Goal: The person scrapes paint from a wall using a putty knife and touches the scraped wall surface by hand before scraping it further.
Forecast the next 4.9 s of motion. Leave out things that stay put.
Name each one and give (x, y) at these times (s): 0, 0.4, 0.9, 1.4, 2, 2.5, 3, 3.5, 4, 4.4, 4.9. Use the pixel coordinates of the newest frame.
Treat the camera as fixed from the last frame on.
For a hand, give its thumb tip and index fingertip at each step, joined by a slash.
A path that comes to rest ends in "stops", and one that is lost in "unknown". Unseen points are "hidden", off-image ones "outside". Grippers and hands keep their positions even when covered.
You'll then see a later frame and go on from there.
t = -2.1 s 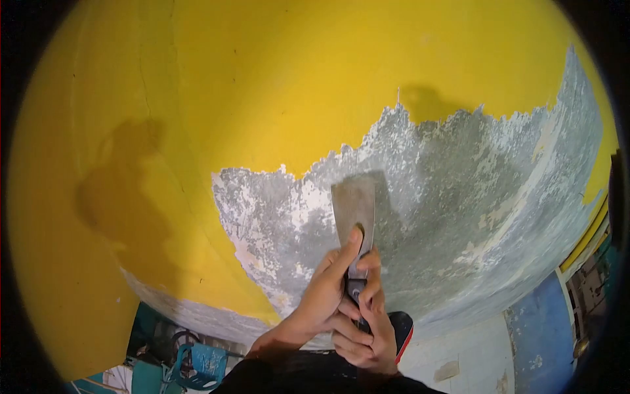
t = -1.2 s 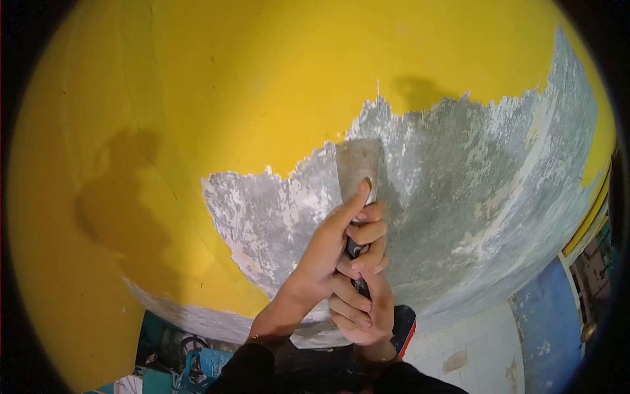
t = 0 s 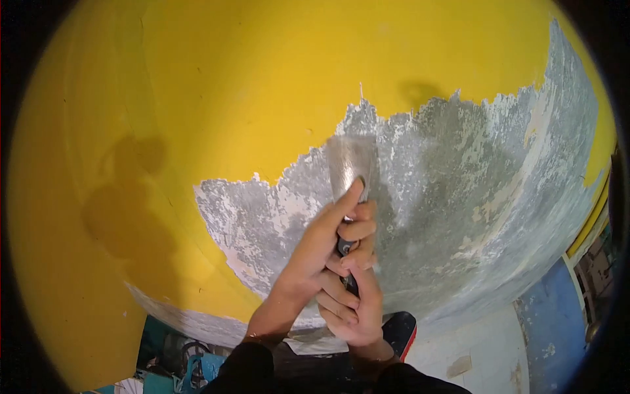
metal putty knife with black handle: (350, 197) (355, 202) (357, 210) (339, 205) (328, 207) (307, 202) (313, 236) (306, 234) (300, 226) (300, 233) (299, 235)
left hand: (356, 186)/(352, 228) (353, 183)/(356, 231) (358, 181)/(358, 224) (337, 182)/(341, 229) (326, 184)/(326, 228) (307, 177)/(310, 220) (315, 218)/(314, 256) (307, 213)/(309, 250) (300, 206)/(300, 246) (297, 216)/(298, 253) (295, 216)/(297, 255)
right hand: (351, 257)/(340, 267) (359, 269)/(351, 285) (364, 261)/(357, 278) (348, 267)/(338, 285) (332, 262)/(322, 281) (315, 254)/(306, 268) (319, 279)/(311, 297) (312, 277)/(306, 297) (304, 277)/(295, 288) (302, 286)/(294, 281) (298, 285)/(294, 283)

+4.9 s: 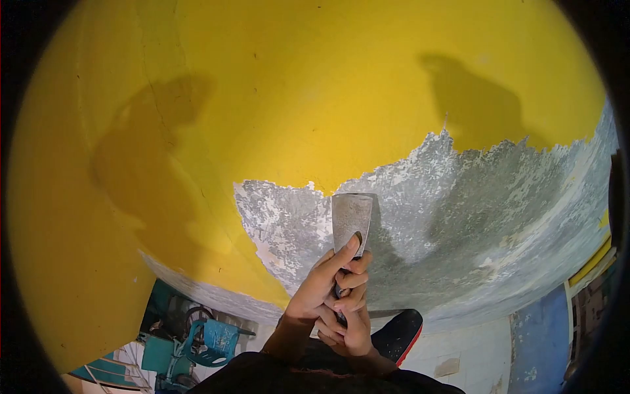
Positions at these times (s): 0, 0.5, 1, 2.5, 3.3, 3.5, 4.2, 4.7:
metal putty knife with black handle: (348, 251) (342, 247) (355, 253) (352, 248) (357, 254) (355, 251) (354, 248) (360, 241)
left hand: (349, 235)/(345, 273) (344, 231)/(335, 269) (355, 235)/(350, 275) (357, 223)/(354, 264) (354, 238)/(353, 278) (351, 234)/(348, 273) (353, 231)/(348, 271) (359, 223)/(358, 265)
right hand: (339, 298)/(334, 295) (323, 297)/(314, 300) (351, 302)/(340, 299) (356, 293)/(344, 303) (356, 302)/(338, 297) (350, 301)/(335, 300) (347, 296)/(333, 299) (361, 293)/(348, 305)

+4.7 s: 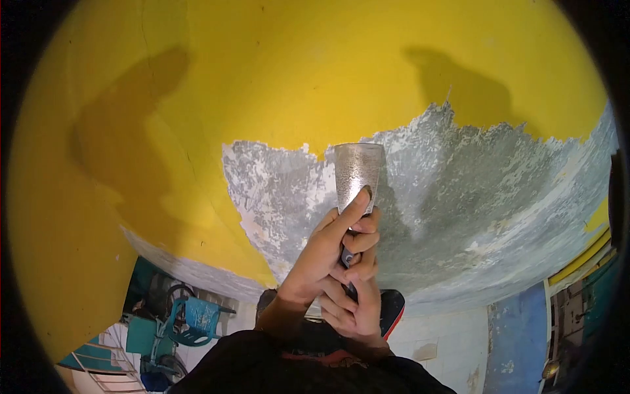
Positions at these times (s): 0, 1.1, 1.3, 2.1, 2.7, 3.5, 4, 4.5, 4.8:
metal putty knife with black handle: (354, 209) (369, 208) (363, 221) (401, 327) (406, 331) (406, 329) (406, 326) stops
left hand: (356, 188)/(353, 233) (371, 186)/(364, 230) (365, 199)/(355, 241) (239, 263)/(190, 181) (389, 268)/(419, 231) (380, 283)/(385, 278) (287, 226)/(291, 218) (294, 256)/(242, 220) (286, 250)/(254, 214)
right hand: (353, 264)/(339, 277) (362, 262)/(345, 273) (349, 276)/(333, 276) (401, 308)/(389, 310) (404, 311)/(404, 299) (406, 309)/(403, 300) (405, 306)/(399, 299) (404, 303)/(399, 297) (402, 302)/(399, 296)

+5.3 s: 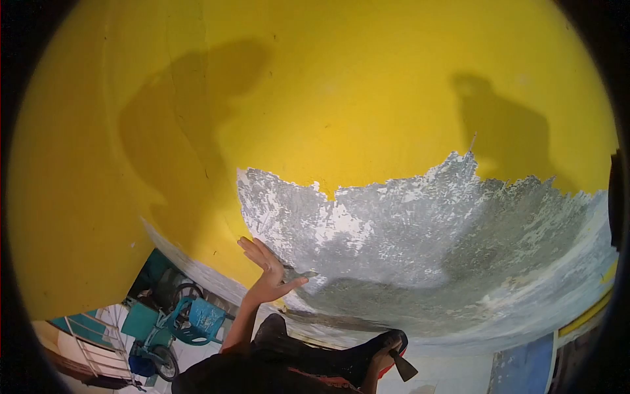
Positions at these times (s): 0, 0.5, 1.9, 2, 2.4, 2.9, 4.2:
metal putty knife with black handle: (399, 361) (449, 357) (477, 306) (493, 338) (403, 294) (400, 285) (396, 291)
left hand: (298, 281)/(265, 249) (280, 277)/(248, 246) (278, 279)/(247, 253) (278, 279)/(247, 251) (274, 282)/(250, 256) (271, 291)/(252, 257) (273, 290)/(254, 252)
right hand: (398, 341)/(398, 338) (443, 346)/(442, 339) (463, 315)/(503, 312) (475, 333)/(492, 311) (434, 293)/(470, 256) (432, 275)/(465, 240) (433, 278)/(463, 244)

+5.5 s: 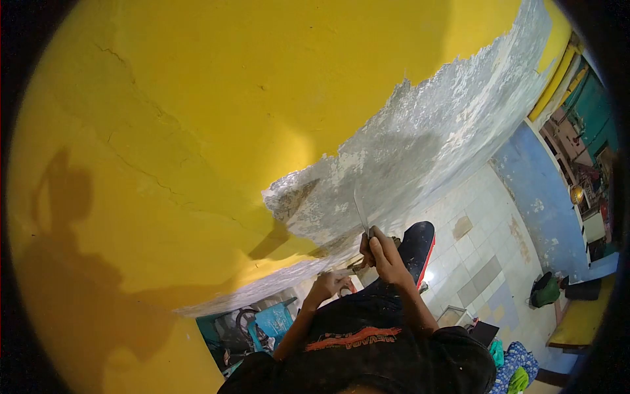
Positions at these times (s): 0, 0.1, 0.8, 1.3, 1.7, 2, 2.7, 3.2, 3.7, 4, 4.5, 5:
metal putty knife with black handle: (365, 223) (358, 227) (313, 227) (311, 220) (308, 218) (304, 221) (300, 240) (339, 246) (323, 212) (328, 209) (335, 209) (324, 214)
left hand: (350, 279)/(350, 284) (344, 271)/(344, 271) (310, 223)/(331, 217) (318, 212)/(329, 235) (318, 208)/(326, 232) (313, 213)/(321, 238) (307, 228)/(318, 248) (340, 237)/(355, 235) (329, 210)/(342, 225) (333, 208)/(341, 222) (339, 212)/(351, 221) (330, 216)/(342, 226)
right hand: (368, 239)/(367, 247) (363, 239)/(366, 244) (333, 241)/(325, 257) (339, 245)/(330, 252) (334, 247)/(329, 259) (328, 251)/(326, 257) (326, 261)/(320, 265) (353, 253)/(346, 253) (336, 241)/(325, 224) (323, 251)/(334, 224) (324, 255)/(340, 230) (321, 268)/(335, 232)

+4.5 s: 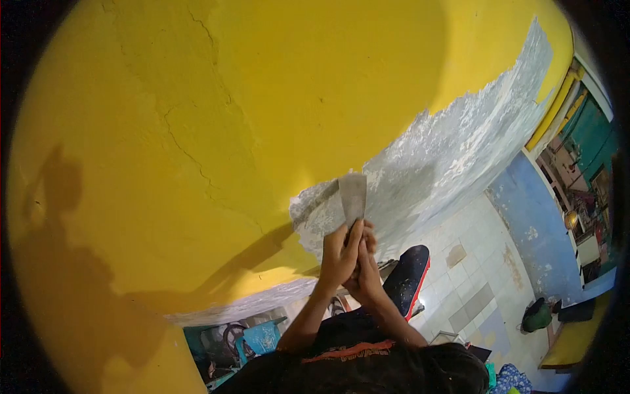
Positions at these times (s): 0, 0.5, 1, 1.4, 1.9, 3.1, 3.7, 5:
metal putty knife with black handle: (353, 221) (344, 224) (341, 220) (339, 227) (334, 218) (336, 227) (335, 213) (317, 198)
left hand: (361, 221)/(370, 231) (354, 224)/(362, 235) (347, 220)/(361, 232) (346, 226)/(358, 237) (339, 216)/(353, 231) (342, 226)/(356, 236) (340, 213)/(352, 225) (323, 203)/(338, 209)
right hand: (339, 264)/(353, 243) (336, 276)/(350, 244) (353, 246)/(341, 237) (346, 264)/(334, 243) (345, 243)/(335, 226) (349, 249)/(336, 244) (346, 235)/(339, 218) (354, 228)/(325, 219)

